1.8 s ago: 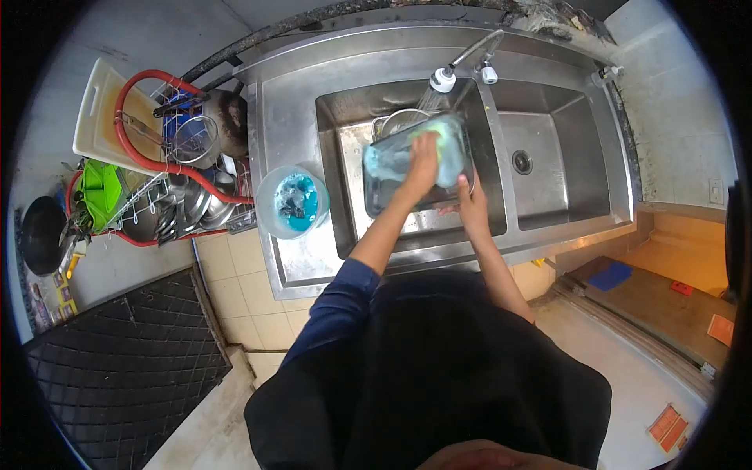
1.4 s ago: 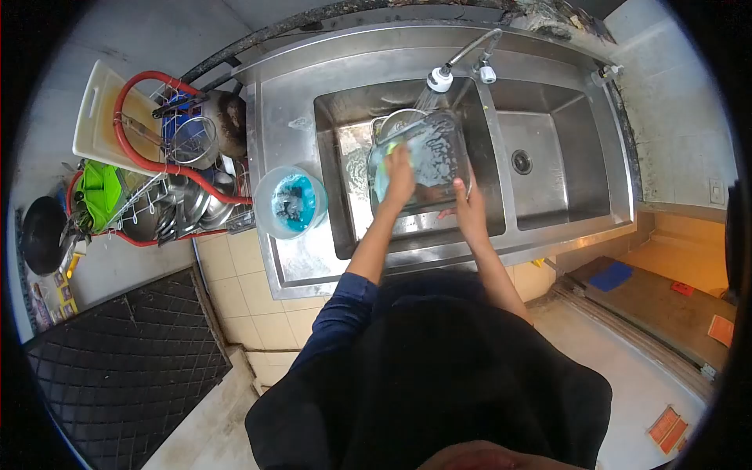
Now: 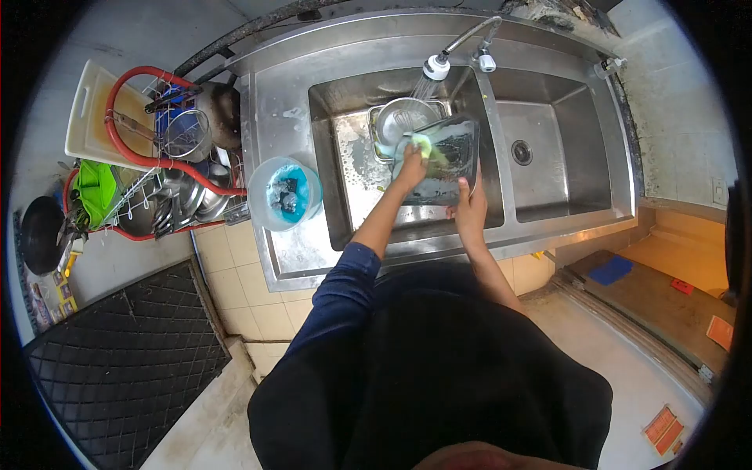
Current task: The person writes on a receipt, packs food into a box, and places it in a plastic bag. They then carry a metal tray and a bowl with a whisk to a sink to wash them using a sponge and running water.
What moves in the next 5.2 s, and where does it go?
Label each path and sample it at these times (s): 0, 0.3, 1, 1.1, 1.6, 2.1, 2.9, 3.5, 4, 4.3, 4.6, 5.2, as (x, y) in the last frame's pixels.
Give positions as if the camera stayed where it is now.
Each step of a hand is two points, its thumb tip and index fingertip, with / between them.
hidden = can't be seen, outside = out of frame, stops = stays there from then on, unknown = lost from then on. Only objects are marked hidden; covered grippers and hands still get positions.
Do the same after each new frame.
rectangular metal tray: (437, 162) (425, 159) (419, 138) (415, 143) (401, 163) (400, 159) (303, 94) stops
yellow-green sponge: (422, 146) (457, 147) (422, 138) (440, 137) (417, 153) (385, 162) (362, 216) (358, 234) (362, 160) (391, 129) (380, 139) (359, 158)
wire whisk: hidden hidden hidden hidden hidden hidden (405, 127) (406, 136) (427, 125) (420, 153) (419, 154) (422, 171)
left hand: (424, 163)/(424, 148) (451, 157)/(458, 135) (414, 143)/(414, 126) (427, 145)/(431, 127) (414, 155)/(411, 147) (390, 170)/(382, 157) (344, 201)/(348, 190) (334, 200)/(343, 187) (347, 157)/(359, 144) (417, 139)/(418, 120) (409, 115)/(407, 116) (380, 131)/(395, 144)
right hand: (465, 179)/(476, 160) (465, 166)/(471, 154) (458, 148)/(464, 137) (454, 150)/(459, 140) (448, 162)/(450, 156) (449, 160)/(449, 154) (350, 85)/(357, 91) (400, 137)/(400, 142) (432, 147)/(438, 147) (439, 172)/(445, 170) (439, 185)/(447, 176) (425, 193)/(429, 200)

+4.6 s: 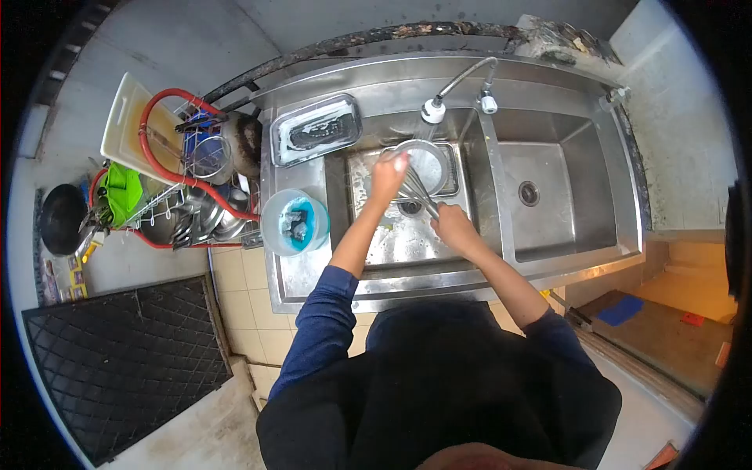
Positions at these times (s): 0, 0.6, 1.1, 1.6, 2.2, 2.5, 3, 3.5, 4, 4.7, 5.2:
yellow-green sponge: (390, 179) (370, 196) (370, 196) (367, 195) (365, 191) (367, 211) (365, 227) (395, 192) (379, 195) (298, 212) (439, 207)
round metal bowl: (421, 168) (421, 168) (421, 168) (421, 168) (412, 167) (414, 164) (408, 155) (424, 147) (390, 146) (433, 155) (420, 191)
wire whisk: (419, 194) (423, 210) (438, 181) (454, 182) stops
left hand: (407, 156)/(405, 158) (381, 171)/(396, 184) (377, 215)/(369, 217) (367, 194)/(357, 203) (366, 187)/(365, 189) (361, 210)/(360, 209) (349, 205)/(361, 209) (397, 170)/(390, 162) (371, 170)/(353, 156) (300, 214)/(296, 208) (440, 225)/(441, 200)
right hand: (432, 222)/(440, 214) (420, 230)/(424, 237) (429, 193)/(436, 192) (411, 191)/(404, 177) (417, 170)/(419, 173) (434, 163)/(429, 159) (432, 185)/(428, 181) (455, 181)/(448, 173) (417, 169)/(410, 167) (449, 184)/(447, 149) (453, 206)/(464, 197)

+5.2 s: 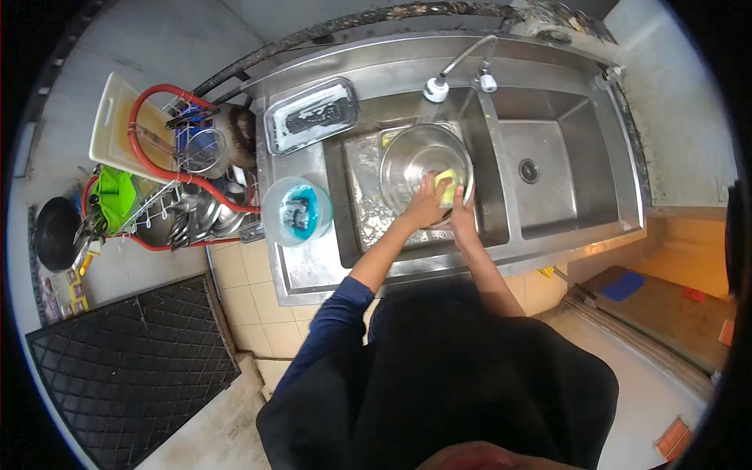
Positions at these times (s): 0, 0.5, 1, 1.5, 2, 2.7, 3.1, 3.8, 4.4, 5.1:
yellow-green sponge: (447, 187) (435, 157) (440, 152) (429, 183) (428, 127) (354, 113) (315, 108) (290, 205) stops
round metal bowl: (425, 172) (419, 179) (423, 177) (442, 174) (427, 185) (432, 163) (416, 138) (408, 137) (450, 135) (450, 112)
left hand: (447, 205)/(448, 180) (430, 179)/(432, 153) (435, 167)/(432, 154) (423, 198)/(422, 193) (437, 137)/(439, 136) (451, 194)/(451, 191) (318, 113)/(316, 110) (290, 197)/(283, 187) (426, 142)/(436, 127) (427, 136)/(438, 127)
right hand: (462, 185)/(471, 176) (446, 201)/(465, 188) (460, 195)/(470, 185) (480, 188)/(485, 180) (468, 202)/(478, 194) (463, 170)/(477, 163) (433, 147)/(439, 118) (416, 143)/(428, 137) (460, 170)/(484, 149) (467, 138)/(483, 129)

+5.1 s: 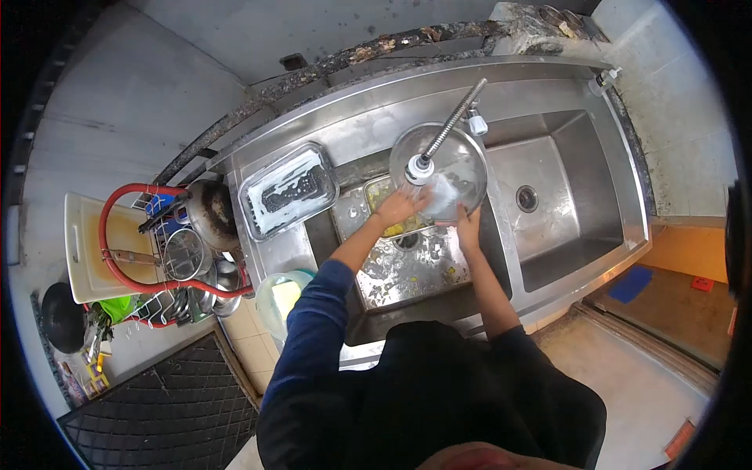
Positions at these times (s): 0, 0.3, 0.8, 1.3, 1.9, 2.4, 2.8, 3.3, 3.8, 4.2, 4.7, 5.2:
round metal bowl: (438, 172) (422, 204) (407, 228) (403, 209) (427, 191) (437, 163) (390, 176) (436, 204) (418, 204) (423, 210) (428, 207) (403, 230)
left hand: (415, 201)/(426, 189) (415, 235)/(419, 229) (391, 197)/(398, 200) (363, 220)/(377, 214) (386, 184)/(396, 184) (402, 170)/(398, 153) (364, 191)/(360, 154) (409, 210)/(404, 192) (398, 220)/(412, 226) (414, 227)/(427, 224) (394, 215)/(387, 195) (419, 191)/(414, 185)
right hand: (460, 203)/(476, 187) (453, 200)/(455, 186) (391, 195)/(392, 184) (441, 197)/(430, 200) (416, 221)/(416, 217) (464, 216)/(468, 187) (434, 221)/(436, 187) (479, 246)/(471, 222) (420, 172)/(423, 161) (395, 191)/(398, 172) (456, 226)/(467, 195) (443, 243)/(439, 240)

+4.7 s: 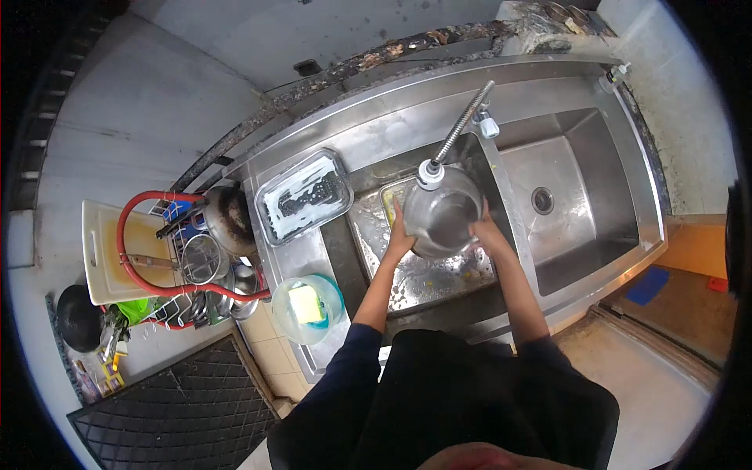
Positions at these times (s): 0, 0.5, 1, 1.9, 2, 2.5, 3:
round metal bowl: (442, 211) (417, 234) (382, 222) (447, 202) (438, 211) (416, 199) (437, 215)
left hand: (408, 220)/(400, 200) (432, 195)/(428, 189) (352, 245)/(341, 218) (408, 207)/(414, 206) (400, 212)/(407, 208) (382, 195)/(394, 192) (398, 217)/(411, 221)
right hand: (469, 230)/(481, 199) (457, 247)/(453, 244) (409, 200)/(408, 179) (458, 226)/(462, 223) (448, 199)/(450, 195) (422, 229)/(418, 208) (462, 199)/(456, 201)

